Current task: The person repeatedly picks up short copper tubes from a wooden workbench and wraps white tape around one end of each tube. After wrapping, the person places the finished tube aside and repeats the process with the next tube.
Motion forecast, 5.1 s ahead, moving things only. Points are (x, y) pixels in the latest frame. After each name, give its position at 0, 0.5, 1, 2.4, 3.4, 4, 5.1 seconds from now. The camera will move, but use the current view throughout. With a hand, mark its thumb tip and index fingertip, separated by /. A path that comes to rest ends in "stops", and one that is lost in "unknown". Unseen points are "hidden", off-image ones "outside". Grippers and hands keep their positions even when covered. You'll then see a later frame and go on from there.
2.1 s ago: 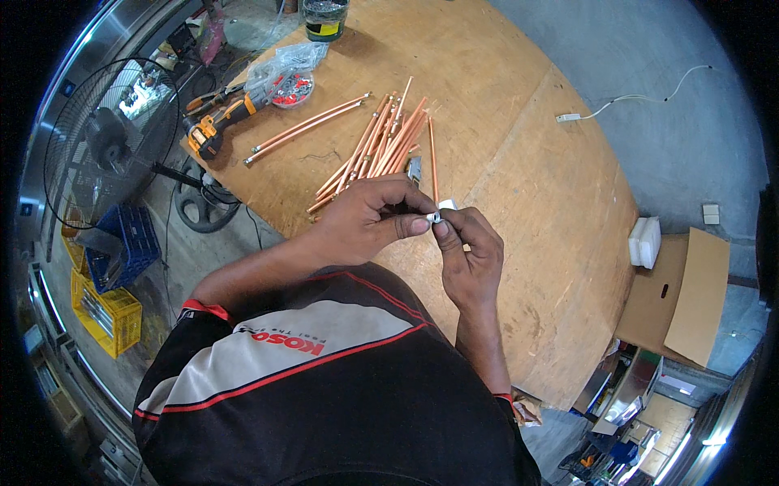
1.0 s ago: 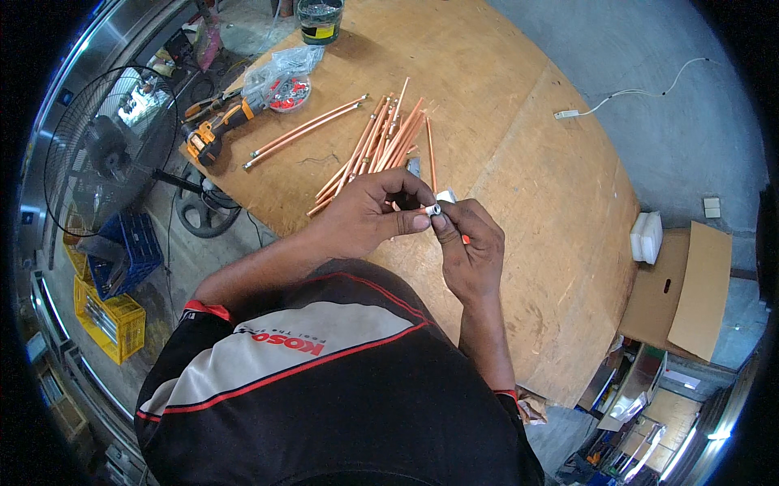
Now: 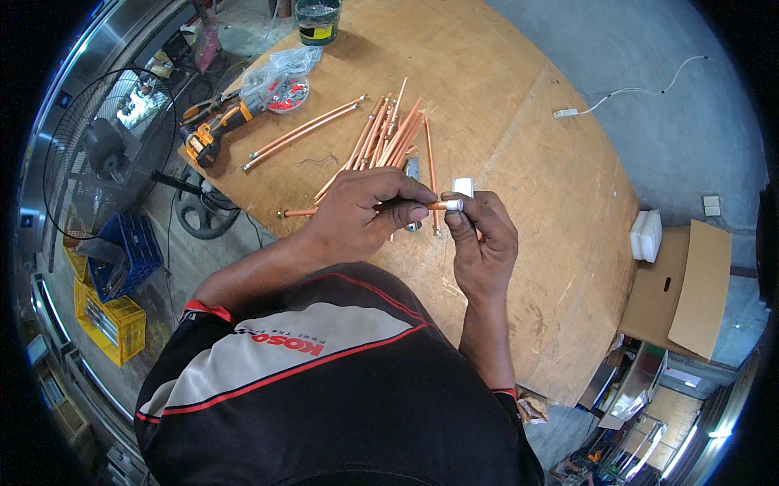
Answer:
copper tube with end nuts: (368, 209) (368, 210) (382, 223) (384, 218) (381, 212) (329, 254) (356, 194)
roll of white thread tape: (463, 188) (459, 194) (450, 196) (442, 193) (440, 198) (425, 247) hidden
left hand: (424, 217)/(427, 198) (427, 224)/(423, 207) (425, 224)/(424, 216) (430, 216)/(426, 210) (423, 206)/(415, 219) (401, 297)/(385, 286) (266, 82)/(295, 100)
right hand: (442, 213)/(446, 196) (439, 221)/(444, 203) (438, 220)/(442, 210) (438, 211)/(438, 200) (431, 215)/(433, 207) (431, 256)/(430, 249) (402, 275)/(409, 262)

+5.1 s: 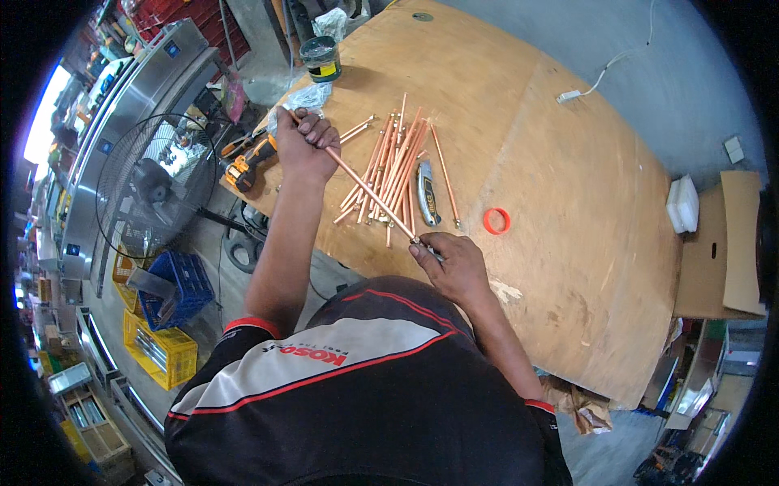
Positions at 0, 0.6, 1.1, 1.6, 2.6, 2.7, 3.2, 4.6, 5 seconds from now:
copper tube with end nuts: (359, 181) (420, 222) (506, 212) (497, 219) (574, 281) (580, 278) (597, 307) (294, 160) (299, 154)
roll of white thread tape: hidden hidden hidden (544, 318) (606, 311) (605, 315) (631, 302) (507, 276) (505, 277)
left hand: (277, 107)/(299, 115) (319, 114)/(344, 127) (430, 158)/(433, 160) (541, 315)/(550, 302) (515, 278)/(523, 234) (528, 270)/(528, 237) (564, 315)/(573, 294) (324, 149)/(310, 136) (358, 180)/(349, 180)
right hand: (412, 250)/(420, 242) (461, 289)/(465, 280) (523, 289)/(516, 290) (548, 306)/(538, 306) (606, 309)/(608, 304) (606, 315)/(606, 309) (617, 314)/(626, 316) (505, 276)/(503, 267) (505, 284)/(503, 266)

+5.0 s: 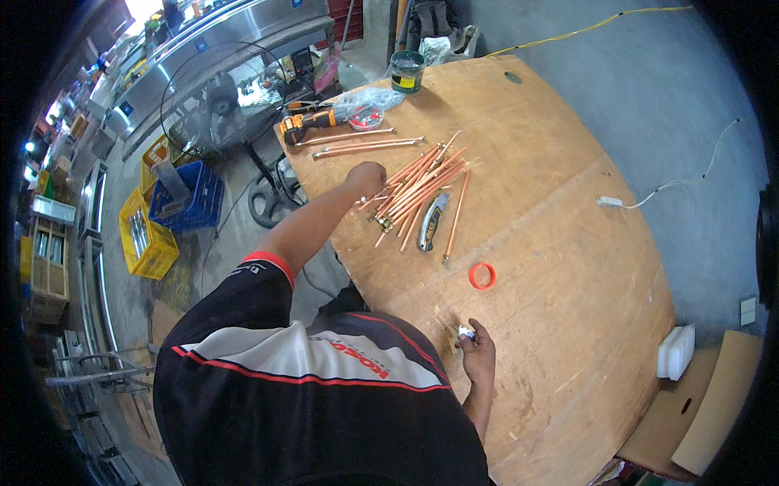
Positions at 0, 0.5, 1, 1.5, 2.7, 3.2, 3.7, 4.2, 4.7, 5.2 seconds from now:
roll of white thread tape: (466, 332) (461, 328) (480, 301) (474, 314) (499, 315) (489, 312) (483, 313) (492, 310) stops
copper tube with end nuts: hidden (372, 184) (467, 283) (466, 299) (435, 297) (428, 295) (440, 296) (447, 297) (455, 299) (454, 303)
left hand: (385, 185)/(378, 182) (374, 169)/(369, 169) (406, 298)/(404, 290) (404, 314)/(424, 297) (487, 305)/(497, 289) (480, 307)/(488, 288) (479, 302)/(477, 303) (479, 294)/(469, 299) (483, 291)/(475, 294) (478, 296)/(469, 301)
right hand: (462, 337)/(470, 321) (459, 333)/(468, 316) (482, 309)/(511, 280) (492, 297)/(485, 291) (483, 323)/(526, 293) (476, 316)/(513, 289) (480, 312)/(487, 297) (478, 310)/(481, 300) (473, 309)/(484, 302) (472, 316)/(481, 306)

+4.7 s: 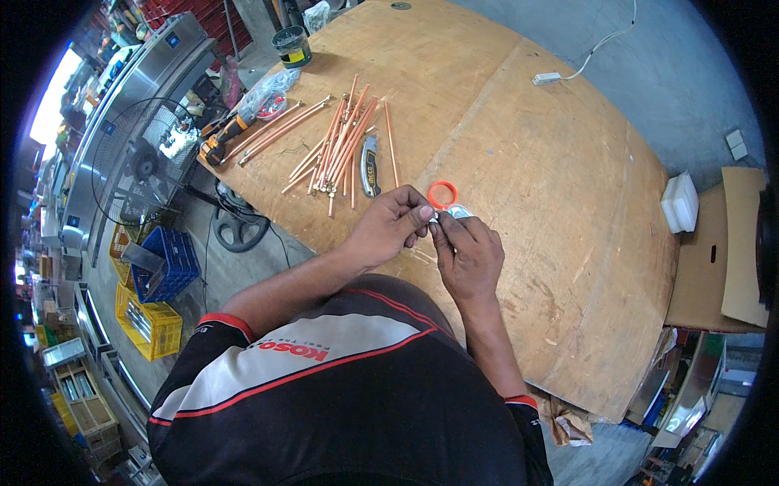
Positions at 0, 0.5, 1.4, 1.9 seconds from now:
roll of white thread tape: (460, 215) (452, 217) (441, 231) hidden
copper tube with end nuts: (408, 227) (406, 231) (413, 244) (418, 225)
left hand: (432, 207)/(428, 214) (425, 213)/(422, 222) (432, 221)/(432, 223) (434, 198)/(430, 198)
right hand: (432, 229)/(440, 218) (430, 236)/(436, 222) (435, 241)/(438, 231) (423, 236)/(427, 230)

